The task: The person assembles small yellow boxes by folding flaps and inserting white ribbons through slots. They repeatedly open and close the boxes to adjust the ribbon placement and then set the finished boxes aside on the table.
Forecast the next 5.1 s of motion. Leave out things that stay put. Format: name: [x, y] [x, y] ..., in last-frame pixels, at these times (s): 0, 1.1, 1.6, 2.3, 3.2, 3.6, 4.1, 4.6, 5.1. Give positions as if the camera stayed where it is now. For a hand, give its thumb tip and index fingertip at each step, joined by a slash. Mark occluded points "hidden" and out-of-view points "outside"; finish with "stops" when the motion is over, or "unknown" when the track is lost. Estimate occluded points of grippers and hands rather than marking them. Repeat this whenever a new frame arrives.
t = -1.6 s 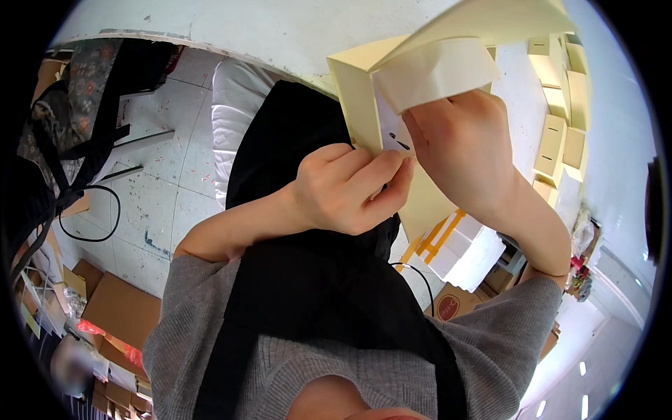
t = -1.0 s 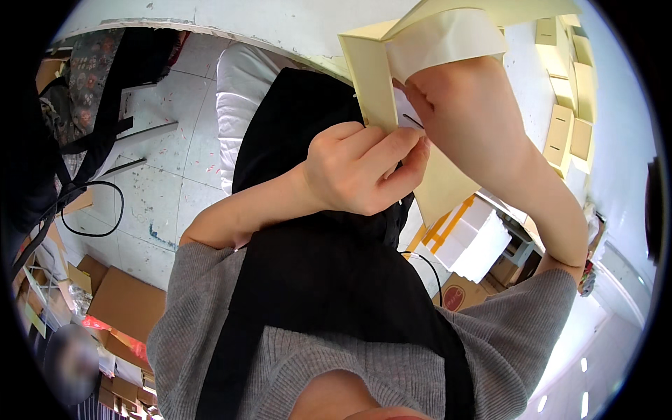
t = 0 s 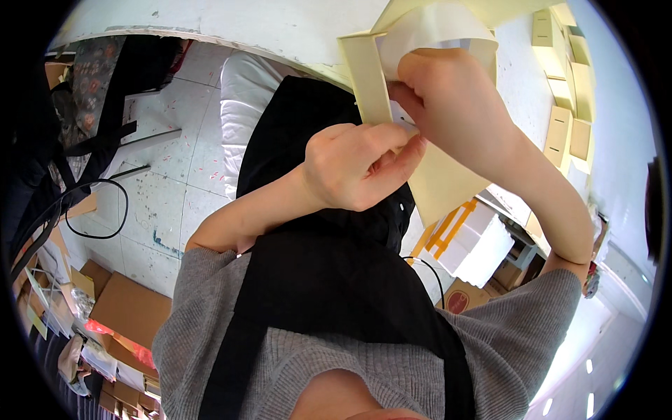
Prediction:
yellow gift box: [428, 92] [444, 66] [442, 35] hidden hidden hidden hidden hidden hidden
white satin ribbon: [436, 27] [426, 157] [358, 142] outside stops
yellow gift box: hidden hidden hidden [548, 39] [466, 68] [451, 63] [431, 78] [460, 93] [469, 159]
left hand: [391, 146]/[413, 141] [415, 87]/[400, 80] [319, 191]/[319, 182] [306, 137]/[305, 113] [444, 45]/[418, 6] [441, 19]/outside [448, 15]/outside [413, 121]/[448, 54] [411, 77]/[437, 60]
right hand: [408, 99]/[404, 87] [402, 51]/[401, 41] [457, 116]/[447, 85] [525, 38]/[541, 34] [476, 32]/[479, 0] [466, 6]/outside [459, 23]/[460, 12] [491, 39]/[493, 38] [534, 204]/[516, 174]

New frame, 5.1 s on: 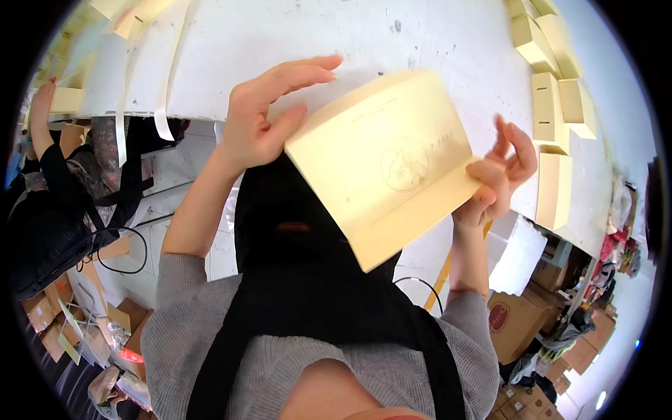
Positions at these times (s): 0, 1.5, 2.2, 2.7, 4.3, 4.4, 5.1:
yellow gift box: [383, 163] [338, 93] [338, 93] [346, 136] [348, 93] [343, 88] [326, 86]
white satin ribbon: hidden [354, 71] [310, 70] [311, 124] [279, 97] [278, 92] [266, 87]
left hand: [304, 105]/[325, 78] [350, 36]/[367, 10] [283, 165]/[299, 126] [322, 206]/[354, 195] [398, 133]/[386, 114] [398, 127]/[383, 109] [306, 183]/[318, 173]
right hand: [484, 190]/[468, 162] [375, 63]/[379, 58] [377, 76]/[387, 73] [390, 93]/[392, 91] [395, 90]/[405, 86] [394, 88]/[404, 84] [381, 84]/[389, 80]

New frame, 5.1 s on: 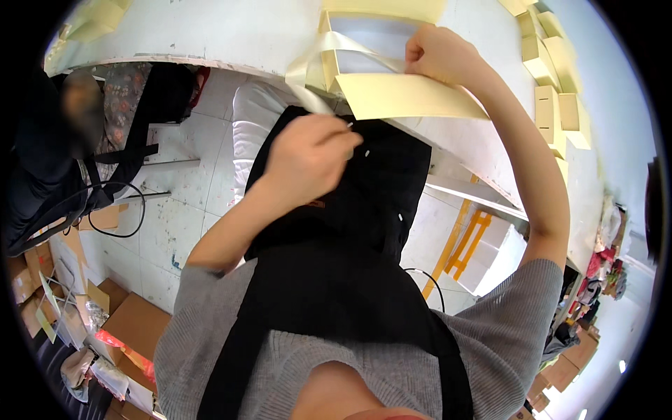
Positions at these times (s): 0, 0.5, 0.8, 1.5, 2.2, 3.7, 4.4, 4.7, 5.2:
yellow gift box: [383, 52] [400, 35] [400, 35] [408, 58] [376, 60] [376, 60] [365, 53] [359, 47] [375, 39]
white satin ribbon: [315, 52] [314, 33] [321, 39] [323, 27] [286, 69] [441, 79] [439, 93] [415, 51] [392, 27]
left hand: [340, 143]/[356, 133] outside outside/[370, 19] [397, 56]/[414, 58] [219, 79]/[248, 47] [289, 52]/[312, 39] [321, 113]/[325, 100] [326, 98]/[321, 90] [338, 80]/[327, 75]
right hand: [413, 71]/[419, 68] [388, 23]/[394, 5] [395, 20]/[393, 12] [411, 95]/[423, 95] [414, 198]/[417, 195] [385, 42]/[388, 48] [368, 58]/[372, 57] [350, 56]/[353, 55] [357, 51]/[355, 51]

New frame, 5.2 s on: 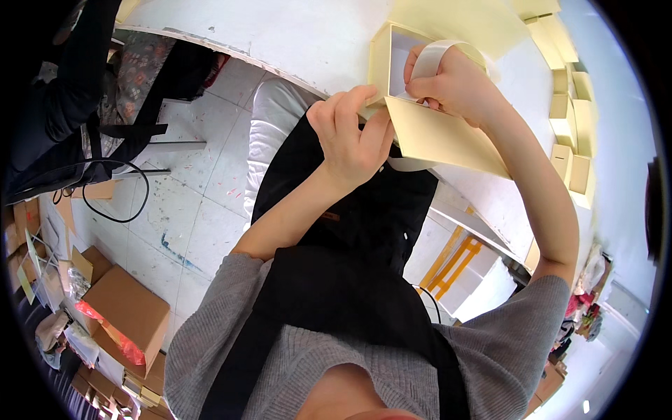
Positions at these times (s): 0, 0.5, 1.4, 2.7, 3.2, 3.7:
yellow gift box: [436, 82] [439, 83] outside stops
white satin ribbon: [436, 55] [425, 126] outside stops
yellow gift box: hidden hidden outside [521, 93] [463, 154] [480, 164]
yellow gift box: hidden hidden hidden [482, 5] [442, 16] [442, 16]
yellow gift box: hidden hidden hidden [509, 36] [467, 50] [467, 50]
left hand: [390, 114]/[383, 108] [384, 105]/[383, 97] [301, 168]/[301, 153] [489, 9]/outside [447, 150]/[446, 117] [436, 162]/[441, 147]
right hand: [418, 91]/[415, 90] [419, 66]/[426, 68] outside [532, 90]/[542, 84] [464, 175]/[499, 138] [517, 126]/[513, 126]

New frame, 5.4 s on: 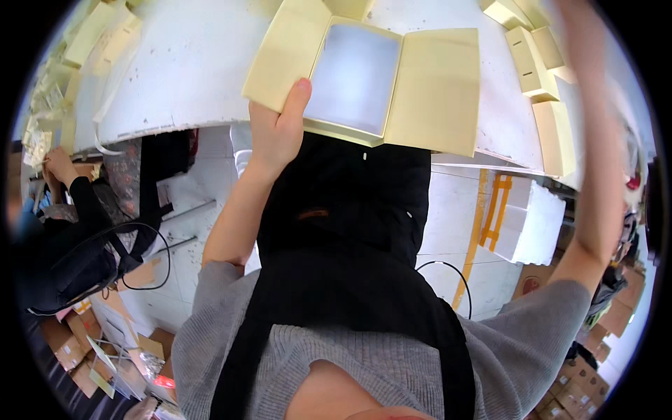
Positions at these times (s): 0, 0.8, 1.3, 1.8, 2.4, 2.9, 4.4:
yellow gift box: [355, 80] [378, 85] [352, 85] [358, 84] stops
white satin ribbon: hidden [484, 160] [324, 49] [340, 50] [394, 120] [427, 135] [358, 106]
left hand: [296, 80]/[301, 76] [286, 109]/[289, 80] [288, 60]/[288, 53] [168, 106]/[153, 100] [385, 127]/[337, 81] [380, 172]/[385, 147] [322, 162]/[295, 136]
right hand: outside [339, 49]/[335, 47] [327, 47]/[321, 45] [371, 55]/[362, 50] [362, 65]/[333, 63] [384, 95]/[380, 98] [405, 56]/[397, 60]

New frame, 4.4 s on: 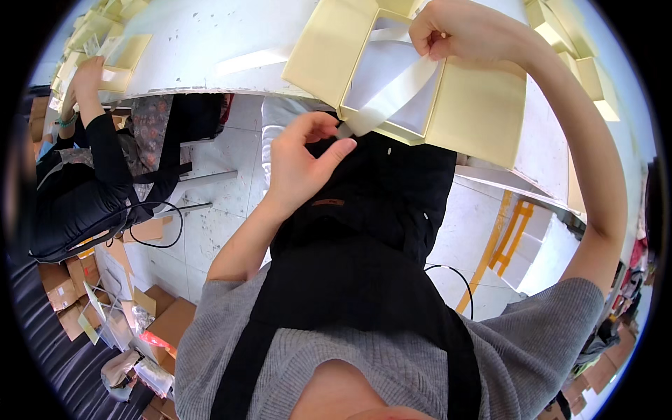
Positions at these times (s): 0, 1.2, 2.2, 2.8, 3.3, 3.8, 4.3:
yellow gift box: [394, 79] [394, 79] [391, 70] [390, 68] [391, 72] [387, 65] [379, 62]
white satin ribbon: [394, 94] [384, 103] [421, 130] [418, 138] [420, 140] [361, 70] [249, 56]
left hand: [349, 146]/[326, 115] [347, 114]/[339, 101] [338, 103]/[333, 86] [331, 102]/[330, 86] [336, 90]/[337, 81] [282, 80]/[281, 68] [223, 95]/[203, 70]
right hand: [448, 55]/[439, 58] [404, 105]/[365, 89] [366, 72]/[361, 62] [366, 76]/[359, 71] [372, 81]/[362, 76] [367, 86]/[366, 65] [352, 135]/[353, 125]

